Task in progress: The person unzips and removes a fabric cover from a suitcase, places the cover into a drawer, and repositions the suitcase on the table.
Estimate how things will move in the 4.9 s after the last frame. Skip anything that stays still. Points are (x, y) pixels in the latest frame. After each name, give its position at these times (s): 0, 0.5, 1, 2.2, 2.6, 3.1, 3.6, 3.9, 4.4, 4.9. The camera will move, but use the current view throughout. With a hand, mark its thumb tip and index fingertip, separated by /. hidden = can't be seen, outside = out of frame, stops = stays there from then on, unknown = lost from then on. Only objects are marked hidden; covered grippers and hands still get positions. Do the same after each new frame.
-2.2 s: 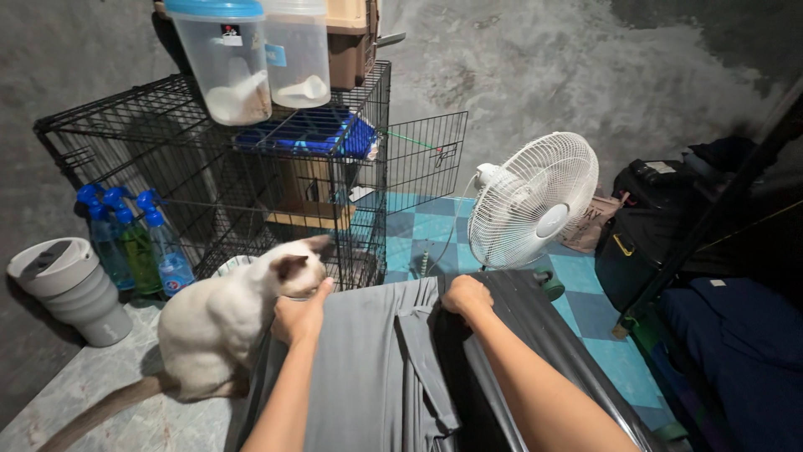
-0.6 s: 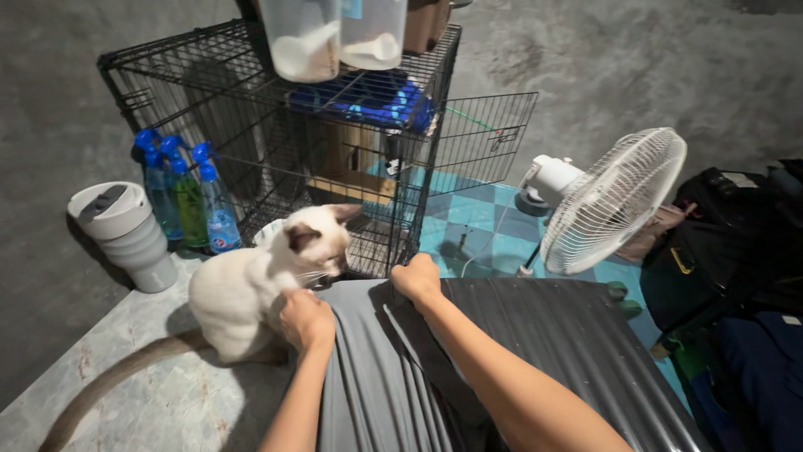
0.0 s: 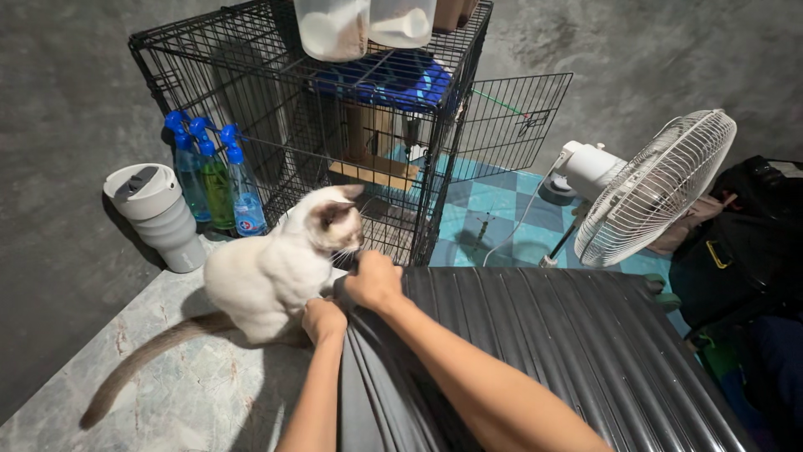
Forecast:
gray fabric suitcase cover: (374, 389) (341, 414) (368, 443) outside outside outside outside outside outside outside
black ribbed hard-shell suitcase: (533, 370) (533, 370) (533, 370) (533, 370) (533, 370) (533, 370) (533, 370) (533, 370) (533, 370) (525, 397)
left hand: (330, 301)/(330, 305) (311, 303)/(321, 303) (342, 311)/(336, 309) (329, 389)/(341, 386) (272, 407)/(341, 408) outside outside outside outside outside
right hand: (353, 277)/(358, 271) (309, 331)/(320, 318) (343, 346)/(376, 299) (413, 402)/(429, 375) outside/(335, 438) outside outside outside outside outside

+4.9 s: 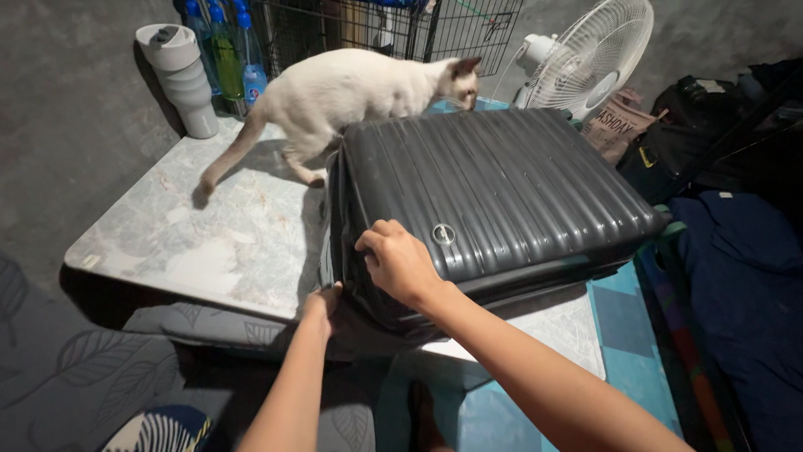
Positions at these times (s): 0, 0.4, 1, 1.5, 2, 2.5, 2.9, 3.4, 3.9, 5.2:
gray fabric suitcase cover: (336, 282) (330, 258) (336, 248) (333, 259) (335, 289) (338, 292) (349, 293) (351, 288) (345, 288) (345, 298)
black ribbed hard-shell suitcase: (483, 207) (475, 210) (487, 218) (484, 207) (492, 213) (500, 220) (507, 217) stops
left hand: (341, 283)/(340, 287) (334, 263)/(327, 263) (332, 172)/(338, 169) (339, 205)/(343, 216) (338, 267)/(335, 258) (327, 266)/(329, 269) (354, 273)/(351, 281) (346, 263)/(356, 270) (345, 281)/(336, 284) (340, 275)/(334, 274)
right hand: (371, 257)/(362, 249) (358, 254)/(346, 247) (355, 169)/(351, 152) (340, 164)/(343, 151) (341, 189)/(334, 175) (338, 241)/(341, 238) (360, 271)/(352, 248) (345, 259)/(343, 249) (346, 244)/(342, 238) (353, 278)/(338, 266)

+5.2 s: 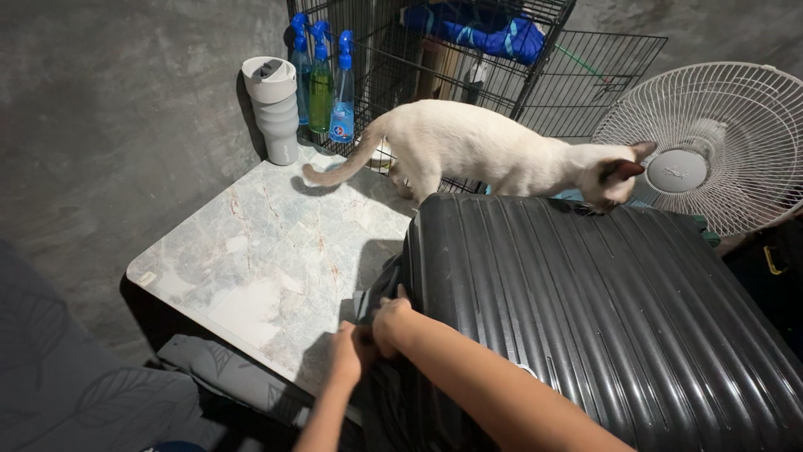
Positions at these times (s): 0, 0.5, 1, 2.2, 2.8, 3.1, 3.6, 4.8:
gray fabric suitcase cover: (376, 367) (382, 350) (366, 303) (298, 254) (351, 283) (339, 287) (338, 293) (451, 228)
black ribbed hard-shell suitcase: (583, 320) (582, 321) (592, 321) (578, 312) (583, 309) (582, 309) (578, 308) outside
left hand: (376, 339)/(371, 335) (387, 378)/(388, 356) (378, 344)/(352, 319) (252, 203)/(225, 173) (358, 251)/(329, 205) (331, 272)/(287, 221) (319, 289)/(284, 225) (419, 288)/(415, 235)
right hand: (390, 353)/(377, 330) (392, 354)/(386, 333) (399, 359)/(395, 328) (391, 371)/(382, 343) (395, 373)/(389, 347) (396, 365)/(389, 343) (376, 344)/(388, 335) (506, 236)/(505, 213)

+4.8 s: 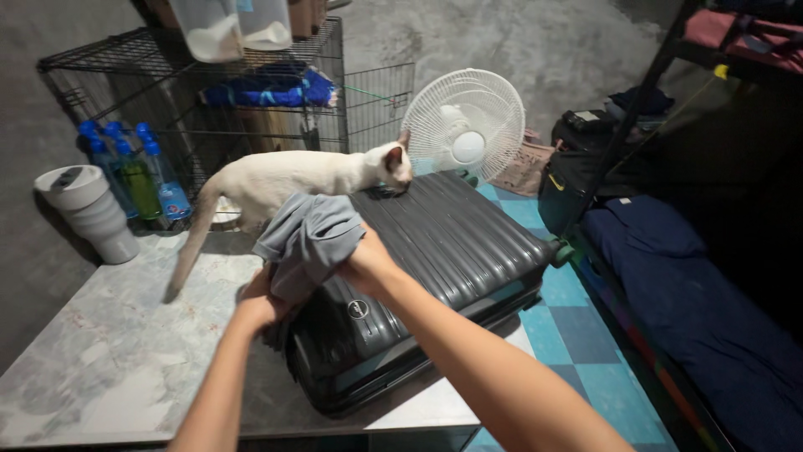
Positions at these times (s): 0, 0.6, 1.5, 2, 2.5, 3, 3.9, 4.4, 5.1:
gray fabric suitcase cover: (307, 245) (140, 247) (482, 243) outside outside outside outside outside hidden
left hand: (305, 303)/(285, 264) (96, 232)/(72, 219) (462, 219)/(455, 200) (728, 307)/(716, 271) outside outside outside outside (549, 266)/(542, 255)
right hand: (326, 227)/(323, 213) (249, 269)/(243, 267) (502, 228)/(493, 206) (784, 338)/(784, 314) outside outside outside outside (608, 292)/(601, 287)

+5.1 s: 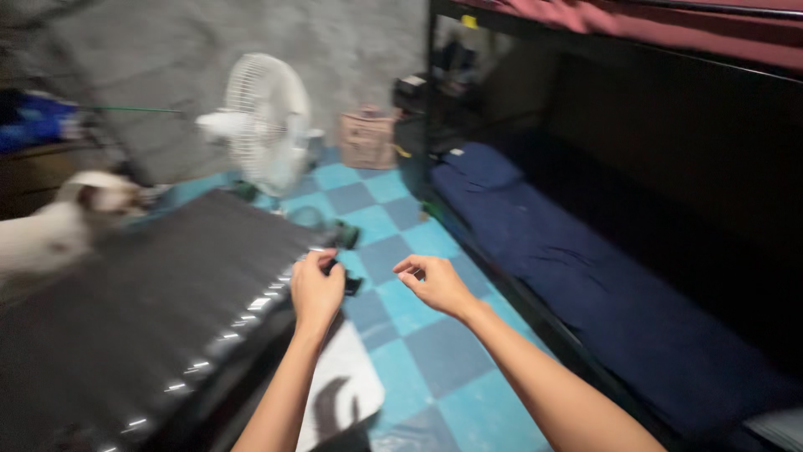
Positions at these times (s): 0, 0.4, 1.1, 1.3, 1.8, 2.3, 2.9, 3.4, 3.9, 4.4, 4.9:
black ribbed hard-shell suitcase: (144, 320) (166, 323) (198, 318) (203, 318) (207, 314) (188, 303) (186, 313) (179, 335) (172, 331) (204, 324) (205, 310)
left hand: (340, 266)/(335, 254) (237, 324)/(210, 302) (267, 327)/(207, 340) (248, 334)/(185, 411) (251, 299)/(218, 406) (218, 310)/(159, 398) (180, 347)/(109, 400) (155, 382)/(81, 415) (204, 365)/(154, 417) (292, 371)/(186, 451) (300, 393)/(206, 449)
right hand: (402, 274)/(398, 269) (322, 258)/(327, 243) (356, 252)/(321, 219) (352, 250)/(317, 218) (351, 248)/(329, 230) (353, 264)/(330, 236) (345, 330)/(336, 282) (324, 384)/(327, 323) (302, 310)/(299, 272) (343, 258)/(333, 225) (324, 237)/(324, 224)

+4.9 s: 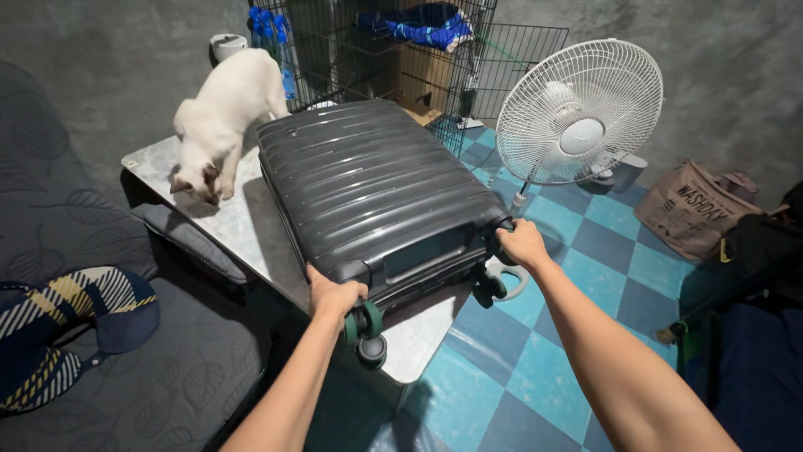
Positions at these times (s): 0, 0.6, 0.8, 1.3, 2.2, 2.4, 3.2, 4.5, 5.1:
black ribbed hard-shell suitcase: (376, 195) (387, 200) (378, 195) (376, 204) (389, 204) (378, 202) (355, 192) stops
left hand: (361, 295)/(303, 261) (352, 290)/(311, 255) (330, 283)/(295, 249) (287, 275)/(270, 235) (277, 229)/(280, 192) (259, 224)/(267, 185) (411, 206)/(416, 189) (481, 154)/(476, 142) (450, 132)/(445, 137)
right hand: (497, 231)/(511, 223) (501, 241)/(509, 249) (494, 245)/(501, 257) (469, 275)/(475, 286) (419, 290)/(426, 305) (383, 286)/(407, 303) (470, 286)/(476, 264) (530, 170)/(521, 166) (443, 156)/(433, 158)

